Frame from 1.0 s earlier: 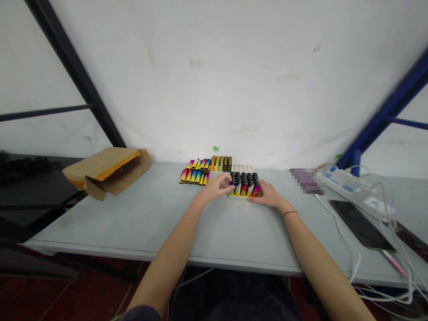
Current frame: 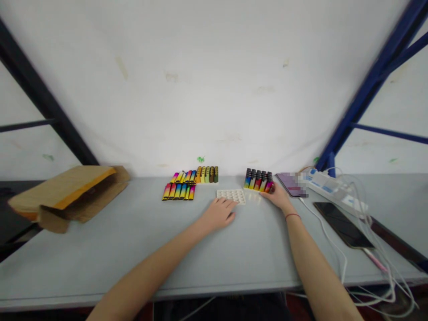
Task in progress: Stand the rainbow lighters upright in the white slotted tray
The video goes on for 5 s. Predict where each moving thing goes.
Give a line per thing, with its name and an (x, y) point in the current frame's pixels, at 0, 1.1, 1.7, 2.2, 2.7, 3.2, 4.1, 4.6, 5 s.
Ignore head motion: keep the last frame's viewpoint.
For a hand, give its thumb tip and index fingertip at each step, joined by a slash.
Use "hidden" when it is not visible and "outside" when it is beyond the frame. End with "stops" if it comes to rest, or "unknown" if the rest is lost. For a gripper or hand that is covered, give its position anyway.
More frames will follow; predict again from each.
white tray full of rainbow lighters: (259, 181) (231, 174) stops
magenta rainbow lighter: (192, 192) (192, 192) (192, 192) (195, 194) (207, 199) (205, 191) (199, 199) stops
blue rainbow lighter: (247, 182) (221, 177) stops
left hand: (235, 214)/(238, 206) (224, 216)/(233, 209) (218, 209)/(223, 206) (197, 196)/(194, 198) (204, 202)/(204, 202) (206, 190)/(209, 194) (196, 191)/(198, 202) (196, 191)/(198, 201) (197, 187)/(203, 198)
right hand: (260, 192)/(267, 182) (235, 185)/(242, 172) (236, 215)/(235, 193) (234, 214)/(234, 195) (234, 214)/(233, 195) (234, 213)/(233, 196) (234, 213)/(233, 195) (233, 213)/(235, 192) (236, 215)/(236, 198)

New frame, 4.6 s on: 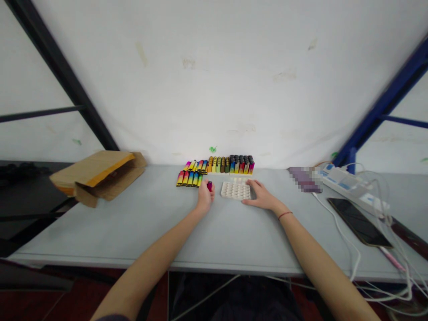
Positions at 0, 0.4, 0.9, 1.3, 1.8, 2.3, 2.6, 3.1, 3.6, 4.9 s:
magenta rainbow lighter: (210, 186) (212, 184) (249, 179) stops
green rainbow lighter: hidden hidden (200, 180) (200, 180) (202, 180) (205, 180) (212, 178) (214, 183) stops
left hand: (207, 179)/(210, 188) (209, 175)/(214, 186) (247, 178)/(249, 175) (246, 180)/(248, 175) (215, 174)/(215, 171) (212, 183)/(209, 182) (212, 181)/(214, 182) (214, 169)/(216, 176) (209, 172)/(213, 185) (210, 174)/(213, 186)

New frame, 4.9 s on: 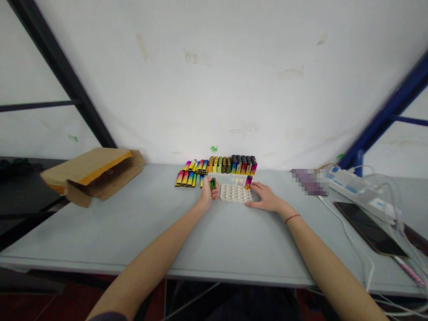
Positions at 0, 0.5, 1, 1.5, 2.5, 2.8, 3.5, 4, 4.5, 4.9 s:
green rainbow lighter: (213, 185) (212, 184) (247, 184) (247, 187) stops
blue rainbow lighter: (201, 181) (201, 181) (201, 181) (201, 181) (211, 182) (212, 175) (214, 184) stops
left hand: (210, 175)/(214, 187) (210, 175)/(214, 184) (245, 182)/(247, 178) (245, 186)/(247, 178) (209, 186)/(209, 181) (216, 178)/(215, 175) (214, 171)/(215, 176) (213, 170)/(215, 185) (213, 176)/(213, 187) (213, 177)/(214, 186)

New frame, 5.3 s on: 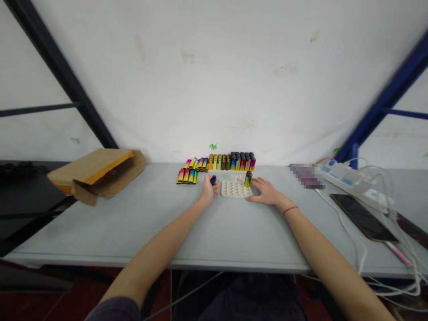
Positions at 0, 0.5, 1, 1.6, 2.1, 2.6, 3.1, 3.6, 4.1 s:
blue rainbow lighter: (213, 181) (236, 176) (247, 183) (248, 185) (248, 185) stops
green rainbow lighter: (195, 177) (195, 177) (195, 177) (195, 177) (195, 177) (195, 176) (195, 175) (207, 180) hidden
left hand: (212, 175)/(214, 182) (238, 175)/(239, 176) (246, 182)/(249, 180) (247, 182)/(247, 180) (248, 184)/(253, 180) (196, 172)/(193, 171) (199, 177)/(198, 176) (208, 180)/(206, 183) unknown

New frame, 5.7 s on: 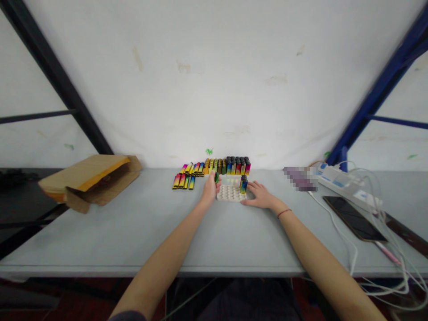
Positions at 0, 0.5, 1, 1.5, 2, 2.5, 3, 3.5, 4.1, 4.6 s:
green rainbow lighter: (217, 179) (243, 190) stops
blue rainbow lighter: (192, 183) (192, 183) (192, 183) (192, 183) (193, 181) (204, 177) (209, 182) (210, 181) (208, 181) (212, 179)
left hand: (216, 170)/(219, 180) (243, 190)/(245, 186) (243, 192)/(245, 185) (233, 185)/(236, 179) (199, 183)/(198, 181) (203, 176)/(206, 177) (208, 169)/(209, 175) (208, 173)/(209, 182) (207, 173)/(209, 182) (216, 173)/(217, 177)

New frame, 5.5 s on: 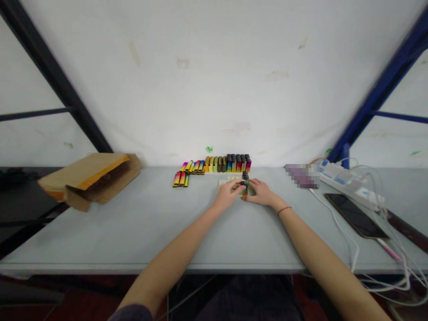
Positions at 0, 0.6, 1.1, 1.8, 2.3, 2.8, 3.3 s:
green rainbow lighter: hidden hidden hidden (201, 180) (212, 180) (206, 177) (207, 178)
left hand: (245, 187)/(246, 183) (243, 189)/(249, 183) (193, 176)/(190, 174) (201, 180)/(201, 182) (210, 166)/(215, 174) (202, 165)/(208, 178) (203, 170)/(208, 179)

